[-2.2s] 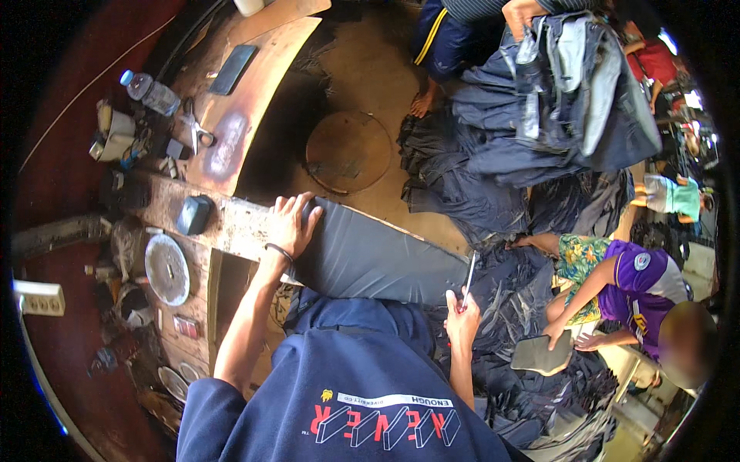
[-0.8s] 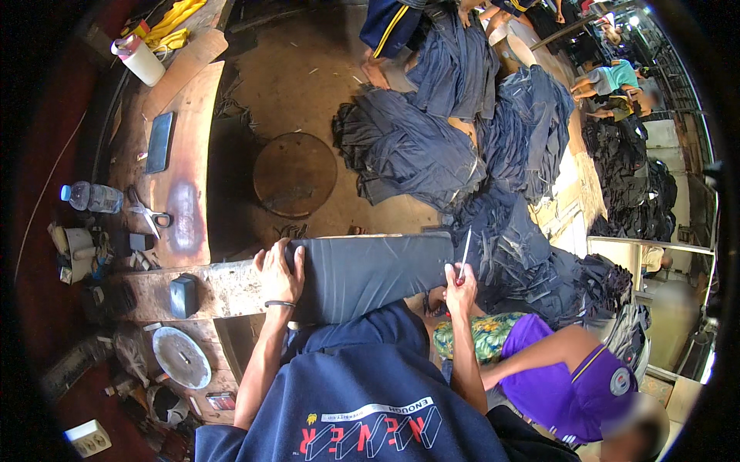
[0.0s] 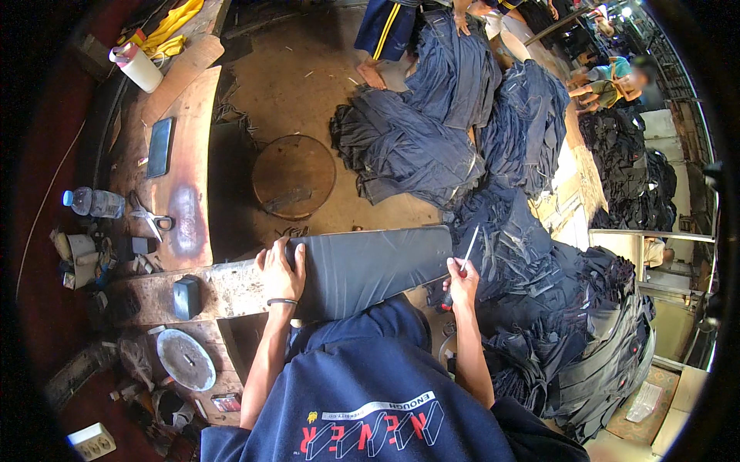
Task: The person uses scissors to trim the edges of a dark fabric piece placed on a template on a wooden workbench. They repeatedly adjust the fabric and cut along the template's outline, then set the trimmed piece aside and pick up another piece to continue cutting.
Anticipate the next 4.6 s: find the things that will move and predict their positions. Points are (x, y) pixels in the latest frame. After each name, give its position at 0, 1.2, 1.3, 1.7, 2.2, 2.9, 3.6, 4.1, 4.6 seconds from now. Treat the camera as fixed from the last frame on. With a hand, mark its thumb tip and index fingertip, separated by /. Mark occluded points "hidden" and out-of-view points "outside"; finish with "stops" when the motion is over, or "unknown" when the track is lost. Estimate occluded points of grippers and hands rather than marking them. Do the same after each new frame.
red-handled screwdriver: (462, 267) (235, 212) (203, 231) (163, 249) (343, 229) (460, 275) (449, 264) (465, 262) (473, 273)
left hand: (300, 247)/(287, 237) (262, 299)/(258, 297) (269, 297)/(264, 296) (276, 319)/(272, 319) (300, 294)/(278, 277) (432, 259)/(438, 233) (430, 263)/(431, 250) (433, 260)/(434, 250) (432, 258)/(433, 249)
right hand: (450, 258)/(451, 261) (236, 230)/(241, 225) (195, 238)/(197, 233) (172, 251)/(169, 243) (320, 238)/(324, 233) (446, 262)/(446, 265) (434, 257)/(435, 259) (455, 272)/(462, 262) (477, 283)/(481, 269)

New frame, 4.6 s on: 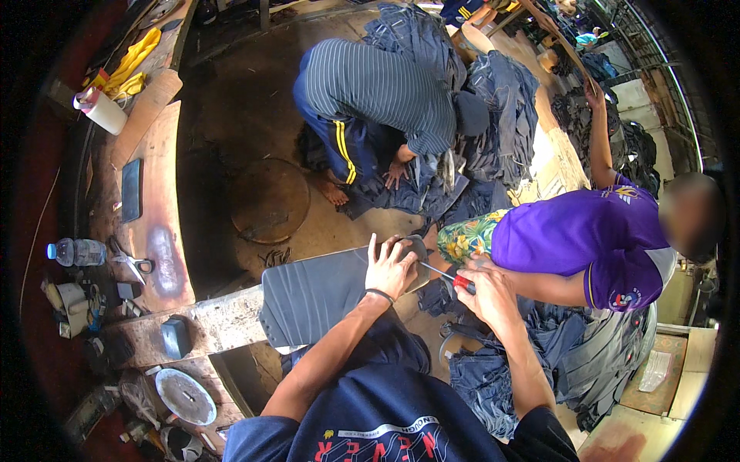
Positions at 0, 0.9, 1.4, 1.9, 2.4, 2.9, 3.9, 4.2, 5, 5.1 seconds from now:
red-handled screwdriver: (454, 280) (446, 265) (446, 261) (444, 265) (446, 273) (443, 267) stops
left hand: (413, 268)/(412, 259) (419, 267)/(419, 257) (418, 266)/(418, 256) (417, 267)/(415, 257) (418, 266)/(416, 257) (422, 269)/(416, 235) unknown
right hand: (459, 289)/(463, 274) (461, 271)/(452, 251) (460, 256)/(464, 244) (457, 262)/(467, 248) (455, 276)/(466, 261) (457, 270)/(470, 258) (459, 271)/(464, 259) (452, 272)/(457, 258) (459, 282)/(456, 262) (454, 277)/(457, 264)

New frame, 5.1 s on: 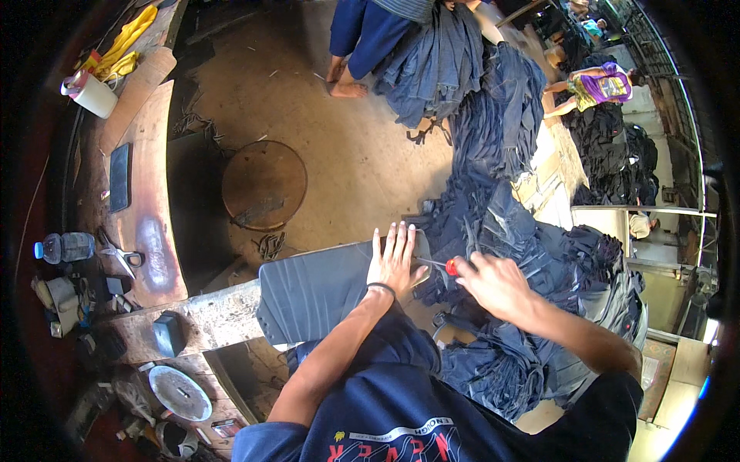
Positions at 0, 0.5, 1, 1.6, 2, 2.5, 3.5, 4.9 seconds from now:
red-handled screwdriver: (447, 267) (449, 264) (447, 264) (442, 265) (443, 263) (462, 232) (145, 282) (297, 276)
left hand: (425, 268)/(411, 226) (423, 268)/(408, 228) (424, 266)/(408, 228) (423, 264)/(407, 226) (421, 262)/(407, 225) (378, 266)/(350, 241) (302, 335)/(292, 324) (288, 328)/(298, 338)
right hand: (460, 279)/(463, 264) (461, 259)/(468, 263) (451, 267)/(463, 262) (445, 276)/(449, 261) (448, 282)/(446, 264) (478, 230)/(472, 217) (154, 283)/(149, 272) (292, 300)/(296, 294)

